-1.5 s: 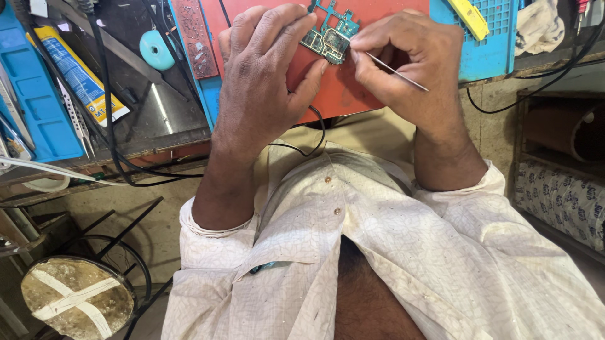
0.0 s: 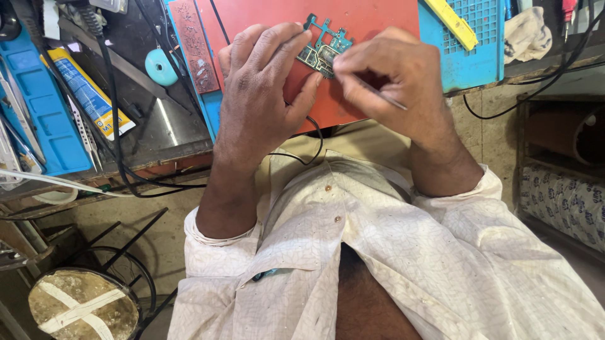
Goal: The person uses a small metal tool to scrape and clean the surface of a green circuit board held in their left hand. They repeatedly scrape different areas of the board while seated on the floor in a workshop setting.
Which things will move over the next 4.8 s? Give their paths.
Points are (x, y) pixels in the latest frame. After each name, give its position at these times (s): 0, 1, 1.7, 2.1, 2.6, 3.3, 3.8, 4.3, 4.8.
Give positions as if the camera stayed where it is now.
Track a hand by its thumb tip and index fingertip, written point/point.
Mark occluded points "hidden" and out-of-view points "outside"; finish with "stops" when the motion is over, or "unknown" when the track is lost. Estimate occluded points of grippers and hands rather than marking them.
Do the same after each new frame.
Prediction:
green circuit board: (323, 49) (317, 59) stops
left hand: (318, 82)/(308, 34) (330, 96)/(294, 23) (337, 104)/(294, 25) (337, 106)/(300, 29) (337, 107)/(300, 27) (316, 93)/(298, 22) stops

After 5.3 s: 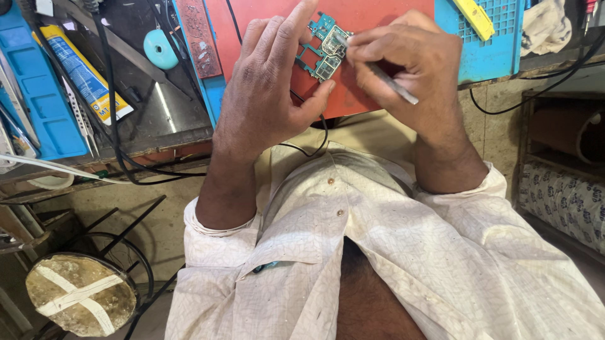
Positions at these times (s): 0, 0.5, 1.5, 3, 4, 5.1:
thin metal scalpel tool: (378, 73) (374, 75) (378, 75) (376, 74) (412, 52) (370, 70)
left hand: (322, 87)/(307, 3) (323, 85)/(308, 6) (322, 84)/(307, 5) (322, 85)/(307, 7) (337, 77)/outside (335, 84)/(291, 1)
right hand: (360, 64)/(357, 58) (357, 68)/(357, 58) (357, 69)/(357, 59) (356, 69)/(358, 64) (379, 42)/(392, 32) (354, 59)/(353, 49)

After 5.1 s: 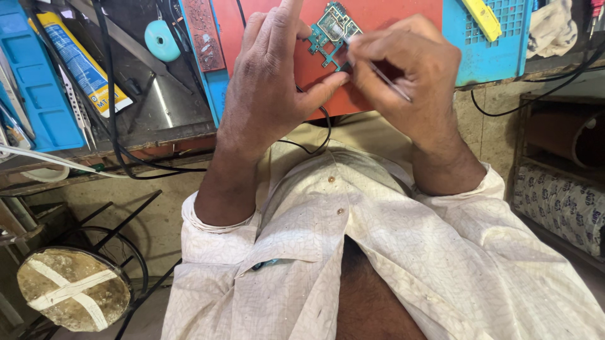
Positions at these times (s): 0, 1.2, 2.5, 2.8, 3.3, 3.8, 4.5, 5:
right hand: (359, 57)/(358, 46) (353, 62)/(352, 52) (349, 55)/(355, 49) (349, 61)/(351, 51) (353, 58)/(351, 46) (352, 64)/(346, 52) (355, 58)/(350, 48) (347, 56)/(349, 44)

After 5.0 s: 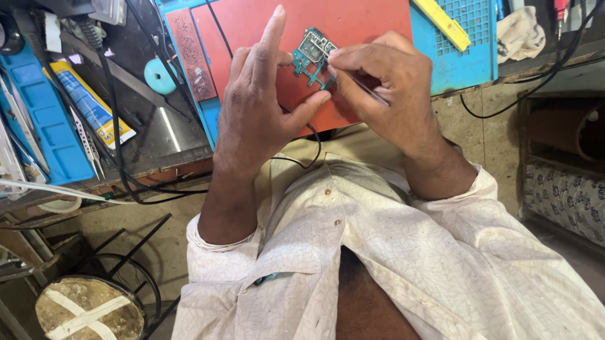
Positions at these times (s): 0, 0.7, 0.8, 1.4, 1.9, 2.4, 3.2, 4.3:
green circuit board: (314, 57) (316, 58) (315, 55) (314, 46) (315, 45) (316, 42) (316, 39) (319, 43)
thin metal scalpel tool: (355, 80) (377, 69) (376, 67) (368, 62) (370, 65) (366, 73) (366, 73) (359, 80)
left hand: (325, 99)/(273, 15) (309, 84)/outside (313, 80)/outside (312, 79)/(274, 5) (309, 82)/(270, 11) (312, 82)/(271, 12) (312, 81)/(276, 13) (294, 63)/(289, 40)
right hand: (331, 74)/(331, 63) (352, 59)/(355, 51) (351, 58)/(355, 51) (343, 55)/(349, 50) (349, 57)/(352, 50) (347, 66)/(347, 59) (347, 63)/(347, 56) (348, 70)/(340, 59)

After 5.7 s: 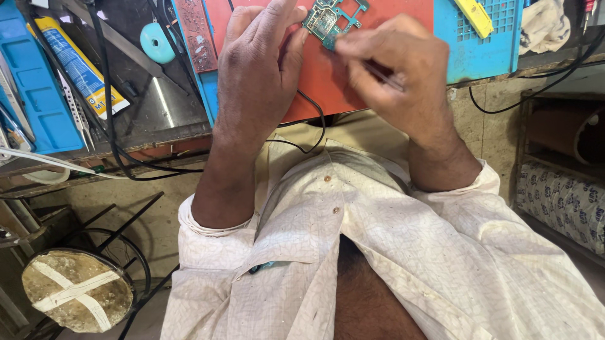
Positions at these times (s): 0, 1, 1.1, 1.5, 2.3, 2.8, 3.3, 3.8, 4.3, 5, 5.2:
thin metal scalpel tool: (370, 65) (363, 63) (362, 66) (358, 69) (365, 59) (357, 69) (359, 67) (365, 59) stops
left hand: (301, 33)/(299, 6) (305, 29)/(301, 10) (305, 29)/(301, 10) (303, 34)/outside (299, 33)/outside (299, 35)/outside (303, 35)/outside (304, 35)/outside (300, 36)/outside (303, 35)/outside (303, 34)/outside
right hand: (353, 57)/(346, 42) (358, 69)/(345, 52) (358, 69)/(345, 55) (357, 69)/(346, 57) (354, 63)/(350, 50) (352, 68)/(345, 54) (358, 66)/(349, 51) stops

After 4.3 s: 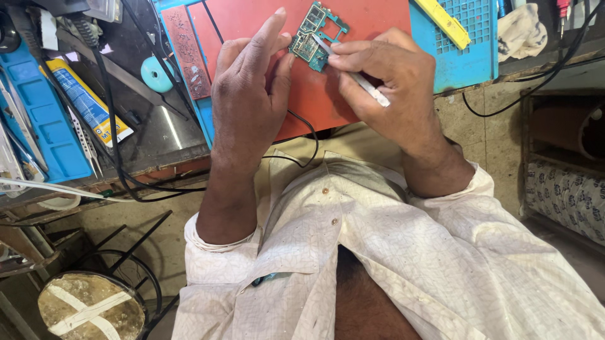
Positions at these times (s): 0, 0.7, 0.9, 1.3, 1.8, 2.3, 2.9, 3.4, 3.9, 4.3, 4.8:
thin metal scalpel tool: (353, 74) (352, 71) (350, 73) (350, 73) (347, 81) (354, 79) (364, 63) (359, 72) stops
left hand: (289, 57)/(280, 11) (292, 55)/(279, 17) (292, 55)/(282, 19) (289, 58)/(283, 19) (290, 59)/(283, 20) (295, 60)/(285, 22) (301, 65)/(291, 28) (310, 74)/(282, 27) (311, 72)/(287, 30) (310, 74)/(286, 11) (313, 71)/(285, 28)
right hand: (343, 79)/(334, 62) (345, 79)/(338, 66) (346, 78)/(336, 65) (345, 79)/(337, 64) (343, 83)/(337, 72) (348, 78)/(340, 69) (348, 54)/(349, 46) (345, 68)/(349, 60) (347, 68)/(347, 62) (346, 72)/(345, 63) (350, 73)/(345, 66)

